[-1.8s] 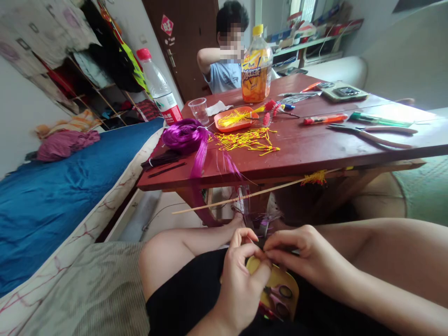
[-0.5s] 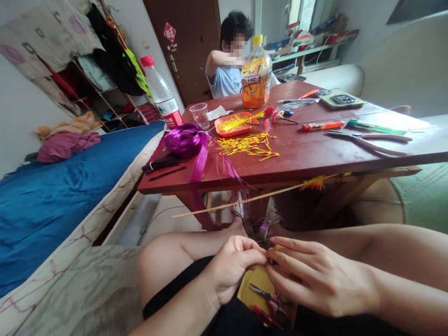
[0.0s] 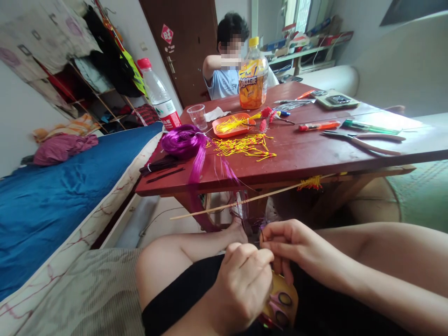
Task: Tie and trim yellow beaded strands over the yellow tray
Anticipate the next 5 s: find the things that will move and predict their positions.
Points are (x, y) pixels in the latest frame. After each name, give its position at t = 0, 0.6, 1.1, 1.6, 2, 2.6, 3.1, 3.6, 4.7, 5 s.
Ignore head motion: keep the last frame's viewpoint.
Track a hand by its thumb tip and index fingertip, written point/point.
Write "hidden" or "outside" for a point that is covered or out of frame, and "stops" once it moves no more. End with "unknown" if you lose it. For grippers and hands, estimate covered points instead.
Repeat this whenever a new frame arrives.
thin dark wire stem with yellow beaded tip: (262, 241) (265, 253) (267, 254) (260, 247) (261, 247) (264, 245) (267, 261) (271, 272) (261, 259) (261, 260)
left hand: (267, 274)/(278, 278) (272, 263)/(268, 266) (263, 263)/(270, 275) (260, 262)/(270, 275) (270, 271)/(269, 276) (265, 277)/(278, 283) (274, 276)/(273, 278) (268, 276)/(272, 285) (255, 261)/(265, 274) (254, 262)/(265, 270)
right hand: (254, 243)/(266, 256) (280, 264)/(261, 269) (265, 252)/(263, 260) (255, 244)/(265, 259) (275, 274)/(262, 277) (254, 243)/(267, 260) (282, 272)/(267, 282) (274, 270)/(262, 266) (272, 259)/(267, 272) (267, 259)/(263, 273)

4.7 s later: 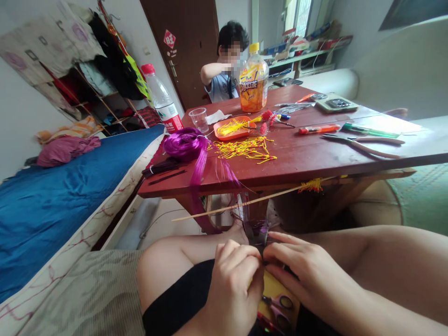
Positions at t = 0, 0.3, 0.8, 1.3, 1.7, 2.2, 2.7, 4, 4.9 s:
thin dark wire stem with yellow beaded tip: (263, 260) (263, 262) (265, 277) (266, 278) (264, 278) (263, 281) (264, 269) stops
left hand: (257, 263)/(267, 276) (256, 264)/(267, 272) (256, 278)/(263, 284) (258, 278)/(263, 287) (257, 280)/(261, 285) (254, 288)/(257, 292) (262, 268)/(260, 272) (265, 273)/(261, 269) (265, 271)/(266, 285)
right hand: (274, 261)/(269, 274) (269, 261)/(265, 275) (261, 281)/(270, 289) (261, 282)/(271, 294) (263, 281)/(270, 289) (267, 284)/(267, 295) (269, 279)/(266, 292) (277, 274)/(264, 289) (270, 276)/(267, 285)

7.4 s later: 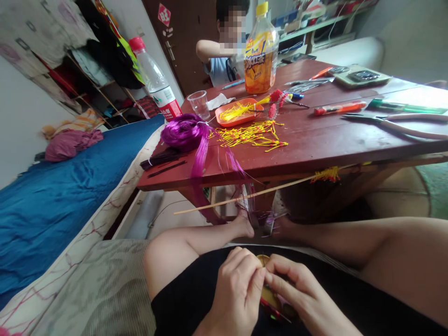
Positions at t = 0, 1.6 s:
thin dark wire stem with yellow beaded tip: (265, 268) (278, 267)
right hand: (259, 270)/(271, 292) (285, 273)/(275, 268)

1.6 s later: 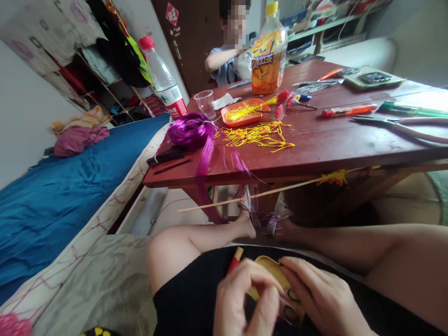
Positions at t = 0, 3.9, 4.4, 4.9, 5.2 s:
right hand: (287, 273)/(277, 267) (282, 258)/(281, 279) (284, 270)/(281, 283) (290, 273)/(280, 271) (286, 277)/(280, 288)

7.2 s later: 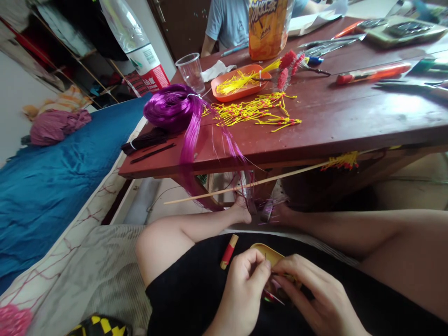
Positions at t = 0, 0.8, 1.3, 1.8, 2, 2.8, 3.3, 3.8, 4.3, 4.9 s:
thin dark wire stem with yellow beaded tip: (270, 269) (271, 262) (270, 253) (271, 267) (269, 263) (270, 265) (271, 266) (272, 263) stops
yellow beaded strand: (274, 272) (271, 261) (270, 251) (271, 269) (269, 266) (272, 268) (274, 269) (274, 265) stops
left hand: (271, 260)/(266, 277) (267, 256)/(269, 272) (264, 259)/(271, 272) (264, 266)/(272, 281) (266, 261)/(265, 276) (267, 270)/(272, 275) (263, 269)/(269, 277) (260, 267)/(267, 279) (263, 265)/(271, 280) (267, 260)/(273, 273)
right hand: (278, 278)/(273, 279) (272, 265)/(278, 278) (281, 260)/(271, 265) (267, 266)/(277, 280) (268, 263)/(278, 280) (273, 267)/(274, 282) (277, 270)/(274, 280) (280, 268)/(275, 277) (274, 262)/(275, 273) (278, 265)/(275, 273)

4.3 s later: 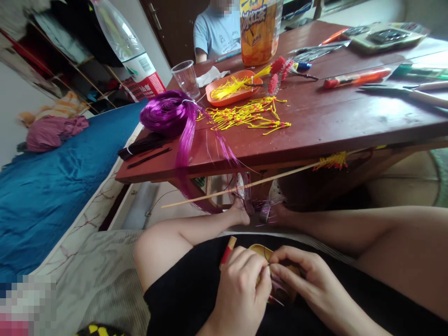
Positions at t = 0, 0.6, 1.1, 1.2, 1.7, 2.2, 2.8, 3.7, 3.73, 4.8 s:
yellow beaded strand: (270, 264) (270, 264) (273, 264) (272, 263) (271, 263) (271, 264) (271, 265) (277, 269) (277, 268) (276, 274)
left hand: (259, 267)/(268, 280) (264, 261)/(269, 274) (267, 261)/(272, 273) (266, 261)/(271, 273) (266, 263)/(273, 277) (259, 266)/(270, 277) (268, 263)/(269, 274) (267, 255)/(263, 272) (267, 256)/(263, 272) (259, 247)/(259, 269)
right hand: (270, 262)/(272, 274) (274, 265)/(272, 274) (278, 266)/(271, 270) (276, 266)/(269, 270) (270, 265)/(270, 275) (271, 266)/(270, 277) (272, 266)/(274, 279) (271, 270)/(271, 274) (270, 270)/(271, 274) (272, 280)/(273, 289)

